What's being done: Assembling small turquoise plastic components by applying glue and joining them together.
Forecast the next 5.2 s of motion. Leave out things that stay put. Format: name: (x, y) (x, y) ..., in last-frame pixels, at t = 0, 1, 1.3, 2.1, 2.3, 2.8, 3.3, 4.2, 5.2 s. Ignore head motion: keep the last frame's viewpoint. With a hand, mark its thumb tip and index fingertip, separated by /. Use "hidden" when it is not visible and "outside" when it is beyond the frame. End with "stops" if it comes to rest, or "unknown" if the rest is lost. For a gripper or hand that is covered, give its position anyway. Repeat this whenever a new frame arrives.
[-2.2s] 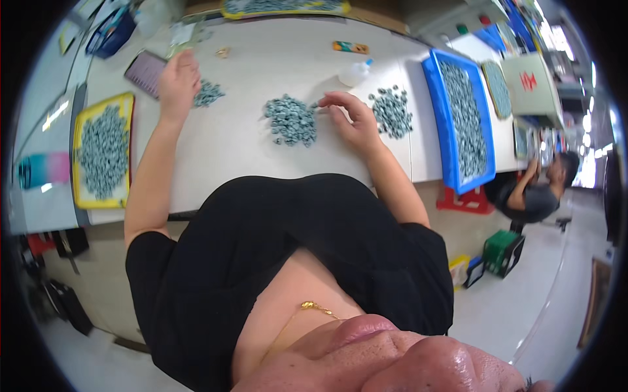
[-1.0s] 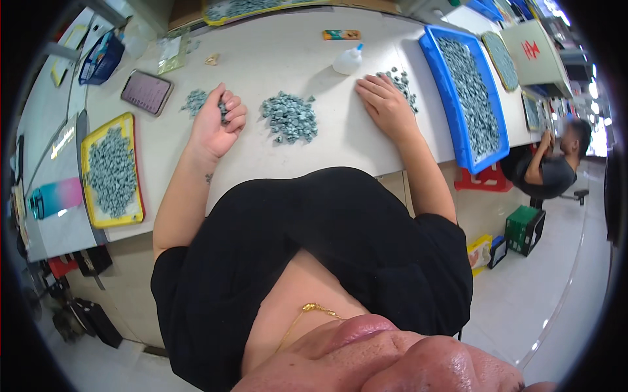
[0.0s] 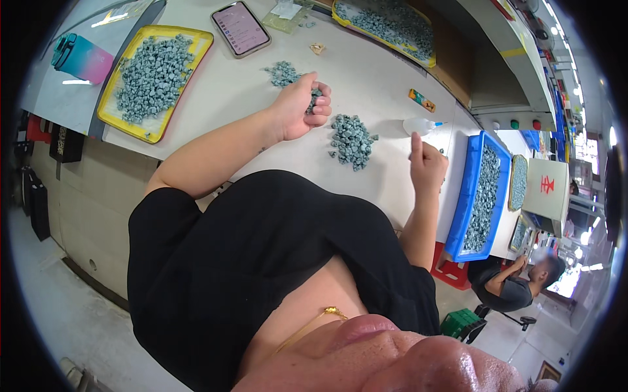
handful of small turquoise plastic parts: (314, 99) (327, 106) (325, 105) (323, 103) (322, 103) (322, 101) (319, 103) stops
left hand: (324, 81)/(326, 91) (336, 91)/(342, 98) (333, 88)/(340, 96) (331, 83)/(338, 95) (330, 85)/(340, 93) (329, 80)/(340, 90) (332, 80)/(342, 84) (329, 77)/(338, 86) (330, 83)/(340, 88)
right hand: (412, 136)/(414, 155) (412, 129)/(422, 131) stops

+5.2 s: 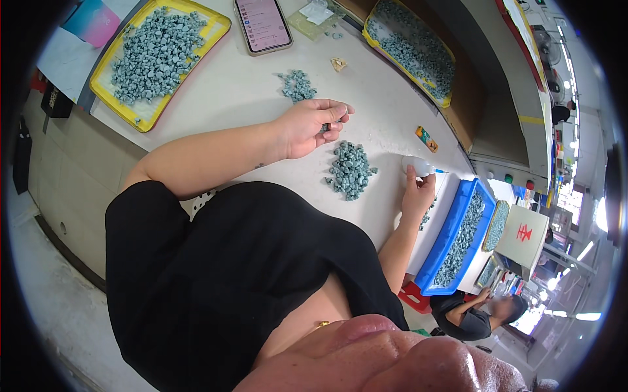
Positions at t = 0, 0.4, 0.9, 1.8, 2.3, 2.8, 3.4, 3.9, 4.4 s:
white glue bottle with blue nozzle: (418, 167) (418, 167) (418, 167) (418, 167) (430, 177) (411, 189) (407, 192) stops
handful of small turquoise plastic parts: (327, 126) (329, 123) (333, 121) (332, 125) (334, 151) (334, 160) (333, 164) stops
left hand: (344, 106)/(352, 114) (343, 100)/(348, 112) (343, 99)/(339, 118) (347, 105)/(346, 120) (352, 127)/(350, 141) (361, 136)/(348, 155) (360, 141)/(352, 157) stops
right hand: (410, 167)/(418, 166) (410, 165)/(419, 166) (410, 165)/(419, 165) (410, 165)/(418, 168) (417, 171)/(429, 165) (392, 182)/(410, 171) (397, 184)/(406, 175) stops

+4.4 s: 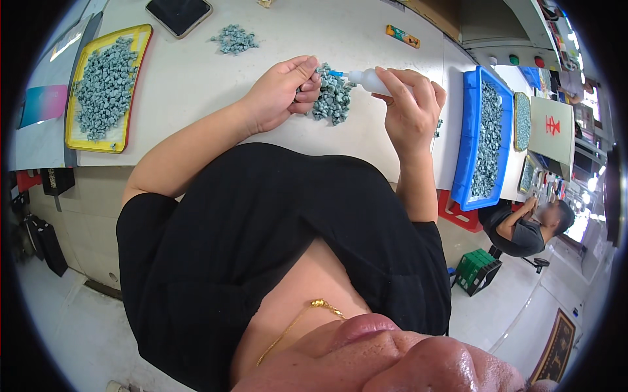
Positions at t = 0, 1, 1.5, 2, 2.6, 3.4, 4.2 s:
white glue bottle with blue nozzle: (372, 80) (415, 68) (416, 70) (416, 70) (416, 70) hidden hidden
handful of small turquoise plastic parts: (298, 91) (288, 83) (275, 68) (276, 69) (285, 64) hidden (279, 55)
left hand: (315, 58)/(315, 78) (301, 52)/(307, 65) (285, 35)/(294, 46) (287, 36)/(295, 47) (295, 22)/(302, 37) unknown
right hand: (384, 86)/(380, 71) (392, 70)/(406, 62) (399, 70)/(442, 62) (418, 73)/(449, 68) outside (185, 10)/outside (191, 12)/(172, 9)

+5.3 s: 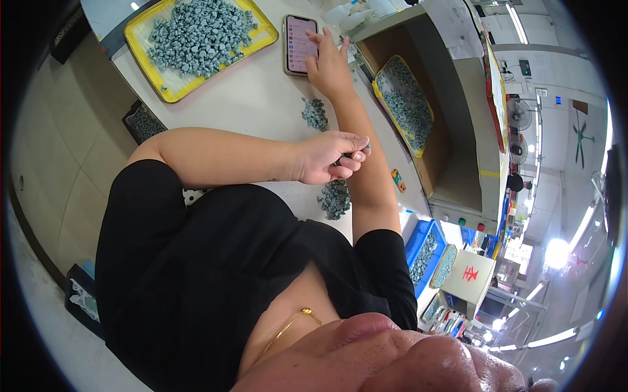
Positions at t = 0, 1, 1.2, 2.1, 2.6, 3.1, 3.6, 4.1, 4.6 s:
right hand: (313, 55)/(313, 39) (322, 71)/(314, 56) (311, 71)/(311, 51) (326, 70)/(314, 64) (320, 72)/(307, 64) (341, 75)/(329, 71) (306, 56)/(306, 41) (344, 66)/(354, 57) (342, 265)/(335, 265)

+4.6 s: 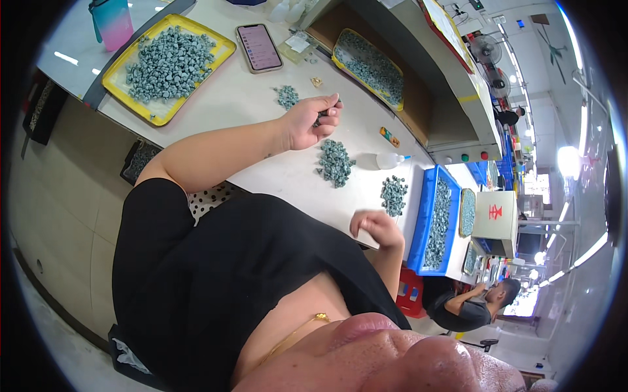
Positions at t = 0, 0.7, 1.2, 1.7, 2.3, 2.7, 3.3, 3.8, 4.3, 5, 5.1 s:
handful of small turquoise plastic parts: (320, 118) (319, 115) (321, 121) (316, 121) (320, 131) (323, 149) (326, 153) (319, 142) (323, 159) stops
left hand: (335, 94)/(336, 106) (332, 93)/(333, 105) (335, 99)/(336, 110) (329, 98)/(331, 110) (331, 113)/(330, 123) (338, 131)/(339, 141) (345, 135)/(346, 147) (337, 124)/(334, 135) (341, 145)/(338, 155) (342, 140)/(339, 150) (343, 140)/(340, 151)
right hand: (362, 225)/(356, 230) (325, 256)/(319, 251) (335, 252)/(328, 249) (345, 253)/(339, 250) (373, 242)/(367, 236) (445, 275)/(433, 272) (353, 145)/(351, 138) (382, 163)/(380, 159) (377, 163)/(389, 160) (376, 162)/(388, 151) (378, 164)/(390, 153)

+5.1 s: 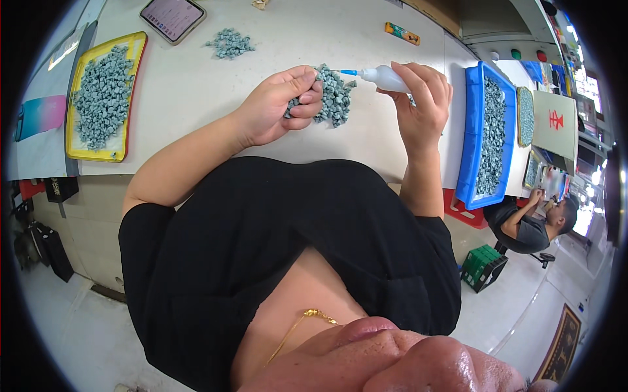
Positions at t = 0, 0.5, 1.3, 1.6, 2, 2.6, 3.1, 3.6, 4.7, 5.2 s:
white glue bottle with blue nozzle: (389, 78) (385, 85) (402, 80) (385, 64) stops
small turquoise plastic cap: hidden hidden hidden hidden hidden (426, 89) (390, 79) (345, 81) stops
left hand: (313, 70)/(314, 88) (314, 72)/(307, 92) (316, 72)/(310, 92) (315, 74)/(315, 90) (318, 77)/(321, 93) (322, 87)/(323, 100) (324, 85)/(321, 103) (324, 84)/(325, 99) stops
right hand: (385, 84)/(395, 67) (392, 92)/(391, 73) (400, 83)/(408, 71) (370, 69)/(388, 56) (432, 79)/(435, 70) (424, 90)/(424, 82) (392, 87)/(394, 77) (348, 87)/(353, 79) (345, 91)/(351, 82) (345, 92)/(350, 84)

